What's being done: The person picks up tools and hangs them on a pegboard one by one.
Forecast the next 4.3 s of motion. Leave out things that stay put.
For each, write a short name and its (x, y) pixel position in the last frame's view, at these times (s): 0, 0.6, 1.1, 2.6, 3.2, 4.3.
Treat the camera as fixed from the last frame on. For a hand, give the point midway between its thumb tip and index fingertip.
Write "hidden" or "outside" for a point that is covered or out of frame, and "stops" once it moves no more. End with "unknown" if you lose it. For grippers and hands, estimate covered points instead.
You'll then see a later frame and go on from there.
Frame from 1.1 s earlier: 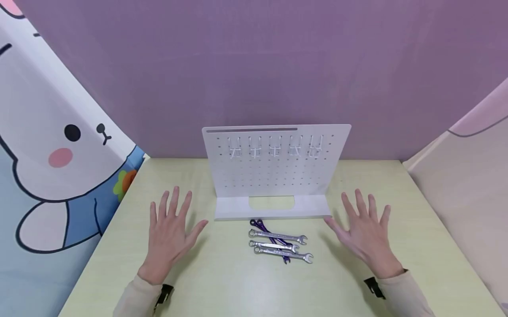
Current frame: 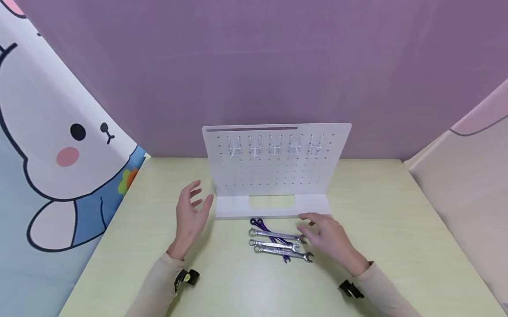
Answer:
large silver combination wrench: (278, 235) (278, 235) (278, 235) (277, 233) (272, 222) (260, 200)
left hand: (203, 189) (209, 180) (213, 176) stops
right hand: (297, 223) (279, 232) (275, 235) (275, 237) (272, 226) (255, 201)

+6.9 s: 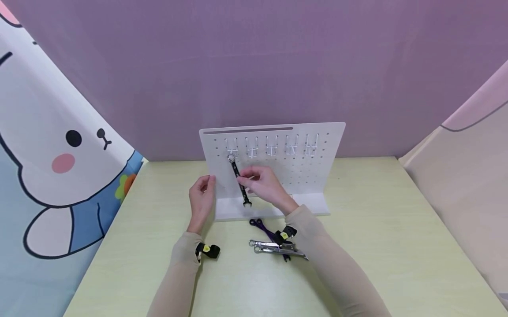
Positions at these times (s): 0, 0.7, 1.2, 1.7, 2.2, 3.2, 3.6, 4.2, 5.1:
large silver combination wrench: (240, 181) (233, 174) (233, 172) stops
right hand: (236, 178) (231, 173) (230, 172) (233, 173) (239, 177) (249, 206) (253, 221) (270, 246) (275, 255)

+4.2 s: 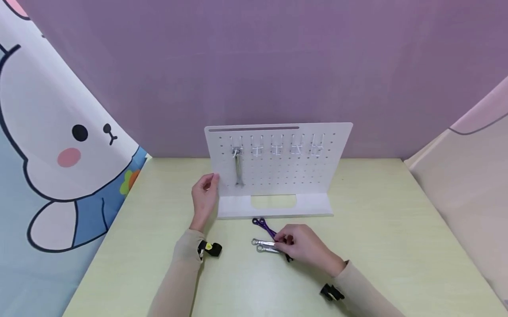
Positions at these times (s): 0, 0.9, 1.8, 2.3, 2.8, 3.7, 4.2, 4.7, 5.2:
large silver combination wrench: (279, 252) (283, 253) (283, 251) (283, 246) (282, 235) (276, 212) (269, 205) (265, 193) (263, 184)
right hand: (272, 246) (278, 255) (277, 253) (276, 246) (276, 234) (270, 208) (263, 200) (261, 187) (260, 178)

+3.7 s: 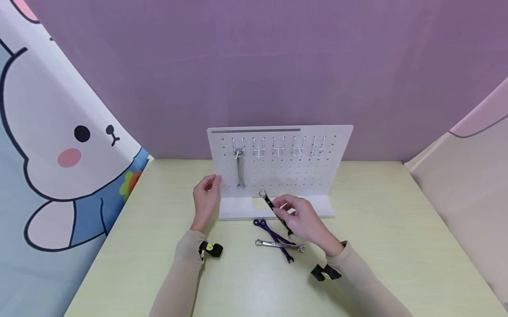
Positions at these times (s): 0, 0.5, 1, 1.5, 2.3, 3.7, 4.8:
large silver combination wrench: (277, 213) (270, 206) (266, 194) (265, 185) (264, 181) (260, 171) (259, 168)
right hand: (271, 209) (265, 201) (262, 188) (261, 179) (260, 174) (259, 167) (259, 167)

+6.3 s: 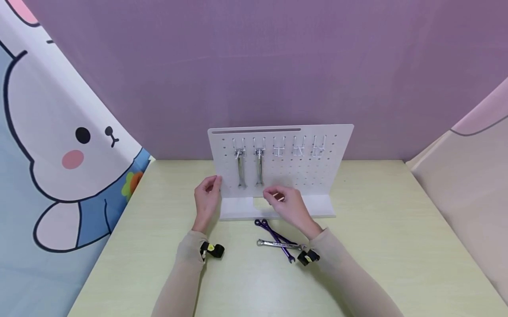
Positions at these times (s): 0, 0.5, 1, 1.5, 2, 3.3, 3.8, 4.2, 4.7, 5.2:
smaller silver combination wrench: (281, 245) (281, 245) (281, 245) (281, 245) (279, 244) (282, 239) (282, 237) (282, 237) (282, 232) (283, 226)
right hand: (263, 194) (263, 215) (267, 233) (270, 245) (272, 248) (273, 239) (274, 237) (274, 236) (275, 230) (277, 222)

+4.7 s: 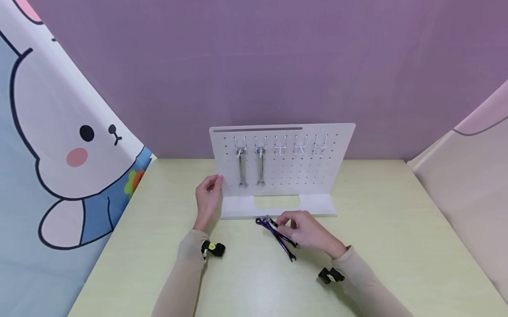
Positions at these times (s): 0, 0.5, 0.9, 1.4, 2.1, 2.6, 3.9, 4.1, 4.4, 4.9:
smaller silver combination wrench: (283, 231) (284, 224) (281, 218) (281, 211) (280, 201) (283, 188) (281, 179) (280, 177) (280, 174) (279, 169)
right hand: (276, 229) (278, 221) (277, 214) (277, 204) (276, 192) (280, 179) (279, 166) (278, 164) (277, 162) (277, 160)

